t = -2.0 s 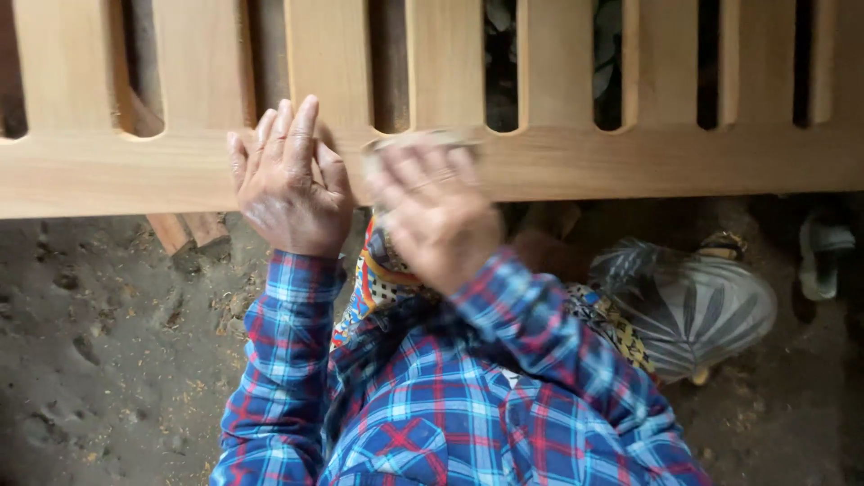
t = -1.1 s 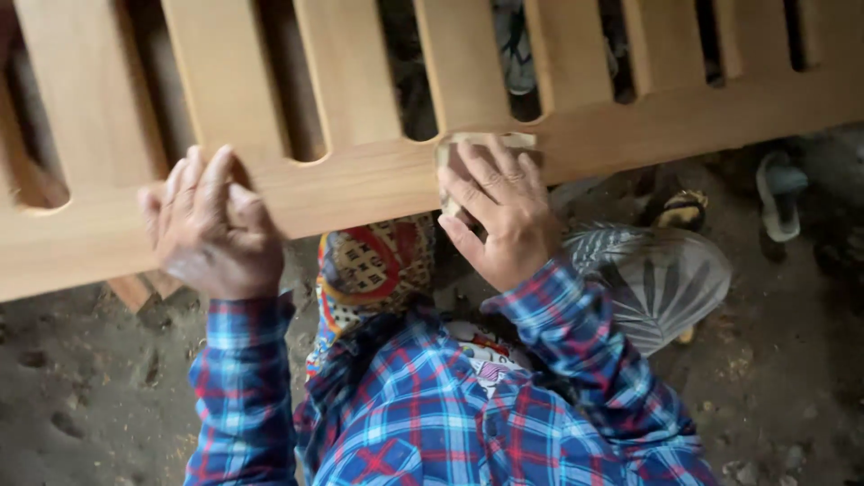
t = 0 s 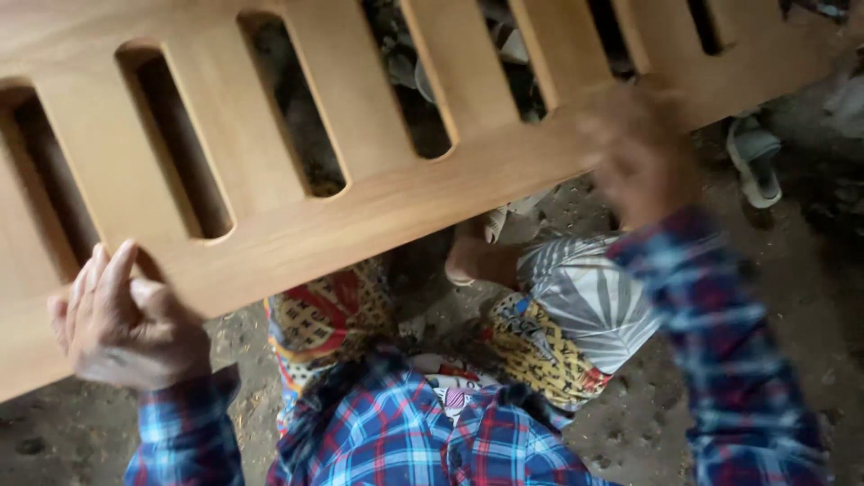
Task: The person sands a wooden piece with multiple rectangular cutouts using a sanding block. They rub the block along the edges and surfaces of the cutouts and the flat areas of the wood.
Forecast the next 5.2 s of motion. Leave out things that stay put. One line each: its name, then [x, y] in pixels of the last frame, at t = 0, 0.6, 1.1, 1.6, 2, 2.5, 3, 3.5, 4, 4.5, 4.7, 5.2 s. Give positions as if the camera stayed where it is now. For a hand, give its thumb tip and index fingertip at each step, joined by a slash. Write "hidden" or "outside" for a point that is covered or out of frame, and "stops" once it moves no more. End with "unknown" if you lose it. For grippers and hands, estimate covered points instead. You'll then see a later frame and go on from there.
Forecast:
folded sandpaper pad: [628, 105] [632, 80] [730, 80] [465, 170] [794, 40] [402, 202] [811, 41] [295, 253] [278, 286] [166, 185] [248, 217] [216, 52]
left hand: [139, 288]/[141, 251] [139, 295]/[147, 253] [144, 292]/[153, 253] [137, 292]/[147, 253] [144, 294]/[149, 254] [149, 295]/[154, 253] [149, 297]/[146, 259] [138, 286]/[133, 249] [180, 328]/[140, 243] [189, 227]/[166, 191] [273, 239]/[278, 205] [249, 67]/[247, 33]
right hand: [598, 146]/[585, 129] [600, 110]/[604, 81] [710, 100]/[707, 72] [449, 216]/[441, 179] [770, 72]/[765, 47] [372, 249]/[347, 229] [814, 61]/[809, 34] [273, 330]/[293, 348] [300, 310]/[284, 291] [382, 111]/[382, 75] [434, 77]/[438, 59] [413, 91]/[410, 68]

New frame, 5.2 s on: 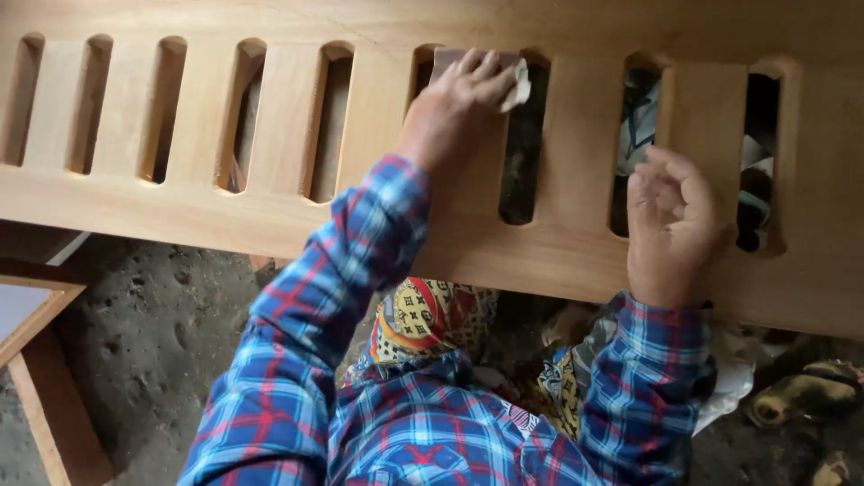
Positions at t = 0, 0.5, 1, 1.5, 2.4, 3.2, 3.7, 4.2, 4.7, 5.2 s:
folded sandpaper pad: [483, 76] [481, 134] [458, 222] [492, 54] [590, 159] [572, 196] [692, 246] [700, 202] [738, 85] [702, 237]
left hand: [500, 96]/[515, 70] [478, 153]/[514, 133] [462, 253]/[490, 218] [509, 68]/[529, 54] [584, 175]/[623, 145] [580, 219]/[608, 181] [665, 263]/[738, 241] [698, 233]/[722, 211] [743, 117]/[769, 92] [669, 252]/[739, 230]
right hand: [641, 177]/[649, 156] [624, 186]/[634, 166] [629, 187]/[638, 166] [763, 196]/[805, 160] [862, 230]/[858, 190] outside/[845, 191] outside outside outside outside

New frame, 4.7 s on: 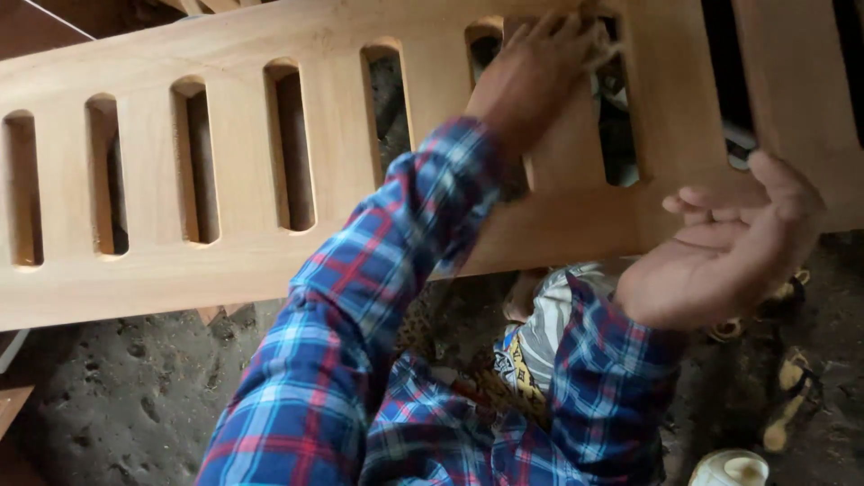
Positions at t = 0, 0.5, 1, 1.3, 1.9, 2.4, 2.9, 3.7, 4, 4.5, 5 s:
folded sandpaper pad: [574, 38] [578, 190] [582, 101] [561, 223] [562, 167] [386, 211] [366, 90] [356, 102] [290, 235] [255, 128] [260, 234]
left hand: [586, 67]/[603, 38] [554, 212]/[606, 176] [587, 141]/[611, 124] [562, 259]/[599, 208] [535, 188]/[574, 150] [392, 234]/[408, 200] [365, 117]/[383, 74] [369, 120]/[372, 82] [281, 256]/[299, 227] [229, 137]/[275, 120] [250, 263]/[274, 222]
right hand: [787, 219]/[760, 163] [764, 204]/[728, 157] [770, 210]/[731, 163] [744, 193]/[704, 156] [753, 204]/[712, 163] [710, 192]/[685, 148] [664, 180]/[637, 151] [618, 177]/[588, 150] [623, 175]/[590, 144] [599, 175]/[575, 141] [587, 162]/[565, 142]

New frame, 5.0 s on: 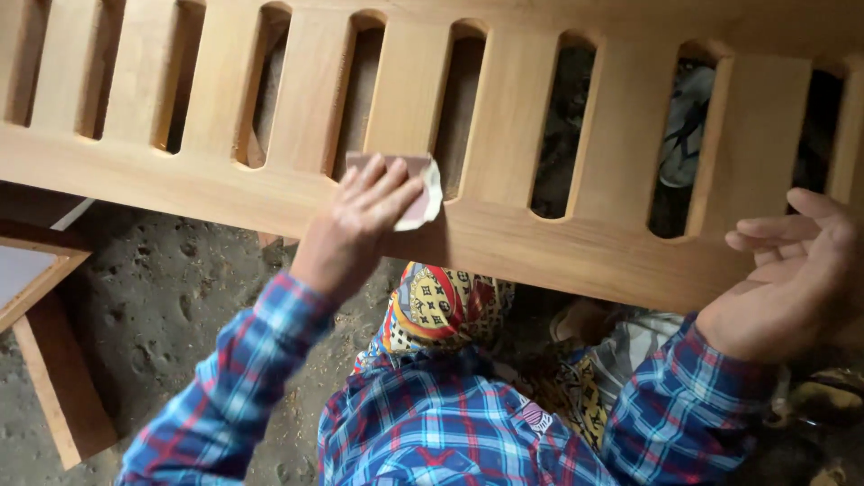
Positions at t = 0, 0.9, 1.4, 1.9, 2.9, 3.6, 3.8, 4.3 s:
folded sandpaper pad: [402, 189] [405, 196] [438, 93] [513, 225] [497, 116] [473, 174] [498, 56] [559, 216]
left hand: [383, 214]/[420, 181] [395, 220]/[423, 192] [436, 112]/[457, 83] [506, 257]/[520, 235] [332, 157]/[325, 134] [332, 160]/[332, 140] [330, 166]/[330, 144] [334, 166]/[334, 148]
right hand: [843, 232]/[793, 198] [812, 225]/[764, 196] [760, 209]/[713, 191] [501, 265]/[537, 197] [482, 146]/[471, 125] [453, 206]/[449, 186] [480, 84]/[476, 65] [547, 256]/[536, 229]

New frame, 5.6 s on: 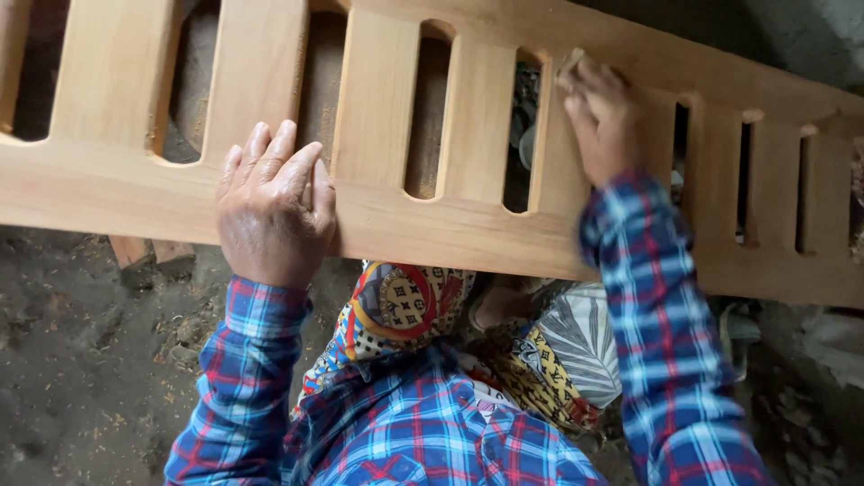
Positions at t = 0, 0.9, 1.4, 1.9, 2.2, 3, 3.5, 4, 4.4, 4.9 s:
folded sandpaper pad: [581, 70] [649, 163] [647, 205] [672, 104] [654, 155] [646, 97] [749, 235] [747, 128] [719, 236] [751, 114]
right hand: [573, 98]/[562, 78] [642, 185]/[636, 161] [628, 232]/[630, 204] [666, 125]/[649, 105] [636, 181]/[633, 147] [626, 117]/[627, 99] [736, 260]/[737, 238] [734, 142]/[727, 137] [704, 261]/[706, 240] [742, 122]/[733, 133]

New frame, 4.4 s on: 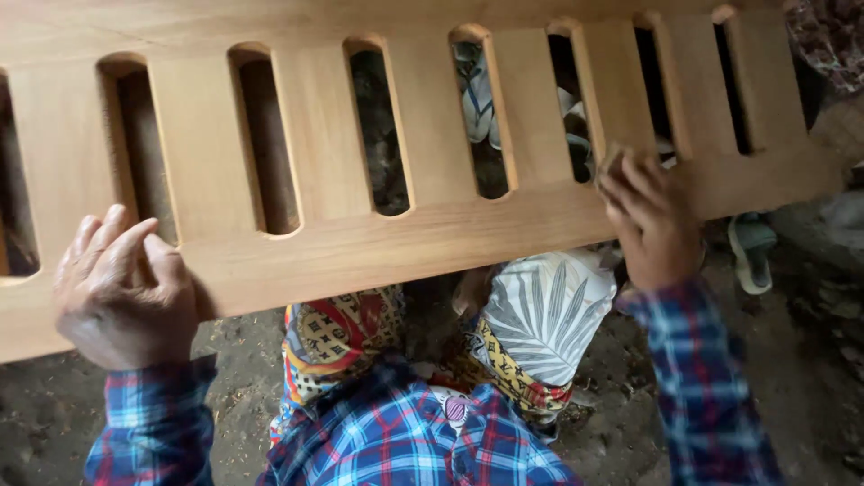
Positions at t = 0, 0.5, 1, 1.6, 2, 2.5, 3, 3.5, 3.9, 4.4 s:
folded sandpaper pad: [618, 169] [612, 22] [602, 161] [583, 54] [719, 162] [673, 28] [708, 148] [712, 166] [716, 181] [515, 234]
right hand: [611, 200]/[607, 176] [603, 35]/[605, 48] [598, 197]/[591, 168] [582, 94]/[573, 61] [709, 192]/[701, 168] [674, 40]/[660, 23] [708, 169]/[697, 152] [696, 40]/[708, 66] [717, 191]/[700, 176] [528, 261]/[519, 237]

